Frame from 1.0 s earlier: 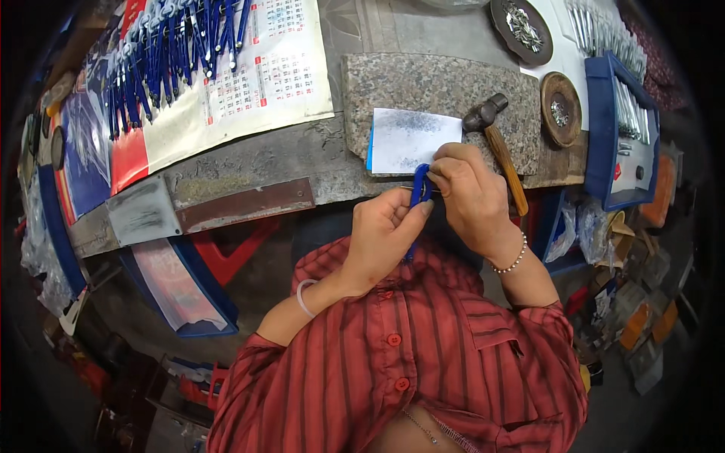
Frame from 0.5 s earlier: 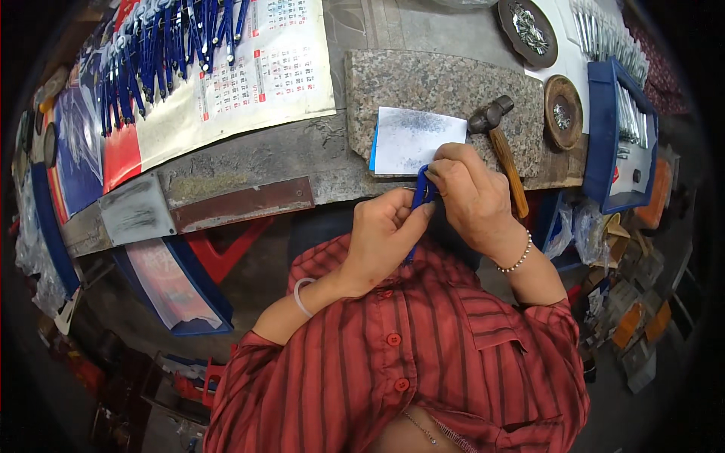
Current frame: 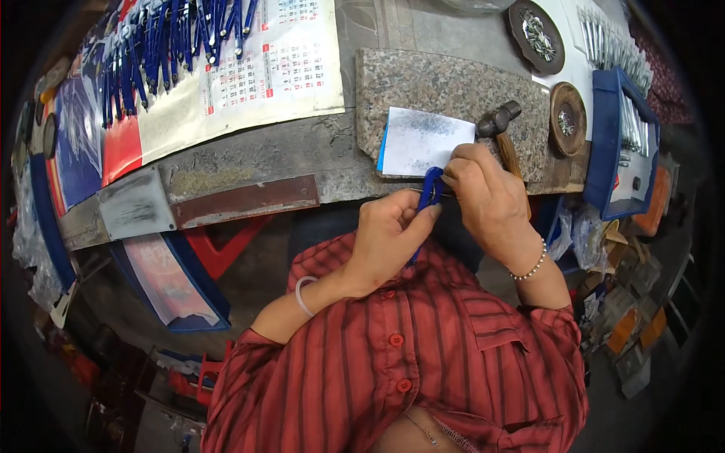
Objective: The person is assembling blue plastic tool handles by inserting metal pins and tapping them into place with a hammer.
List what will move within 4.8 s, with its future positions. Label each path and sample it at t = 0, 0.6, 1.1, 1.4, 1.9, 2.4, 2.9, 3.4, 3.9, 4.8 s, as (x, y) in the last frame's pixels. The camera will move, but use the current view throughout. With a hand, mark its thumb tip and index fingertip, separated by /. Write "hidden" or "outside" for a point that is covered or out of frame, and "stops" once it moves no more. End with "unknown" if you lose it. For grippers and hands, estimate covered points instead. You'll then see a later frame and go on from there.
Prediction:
hammer with wooden handle: (505, 145) (505, 145) (505, 145) (505, 145) (505, 145) (505, 145) (505, 142) (538, 267) (503, 221) (507, 152)
right hand: (453, 179)/(454, 168) (451, 188)/(444, 174) (449, 183)/(449, 166) (447, 184)/(449, 167) (445, 181)/(448, 167) (471, 184)/(474, 165) (516, 187)/(525, 155) (493, 272)/(500, 239) (480, 239)/(490, 198) (514, 189)/(526, 159)

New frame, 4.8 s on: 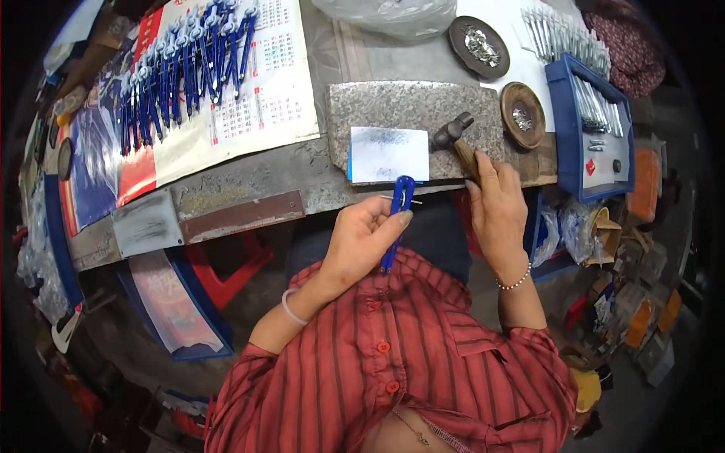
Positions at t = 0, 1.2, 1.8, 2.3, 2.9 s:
blue plastic tool handle: (399, 208) (385, 203) (358, 180) (343, 180) (365, 197)
left hand: (405, 217)/(404, 222) (393, 206)/(396, 212) (364, 186)/(367, 186) (347, 185)/(354, 185) (373, 206)/(378, 173)
right hand: (478, 186)/(482, 154) (494, 117)/(487, 102) outside outside (415, 89)/(397, 98)

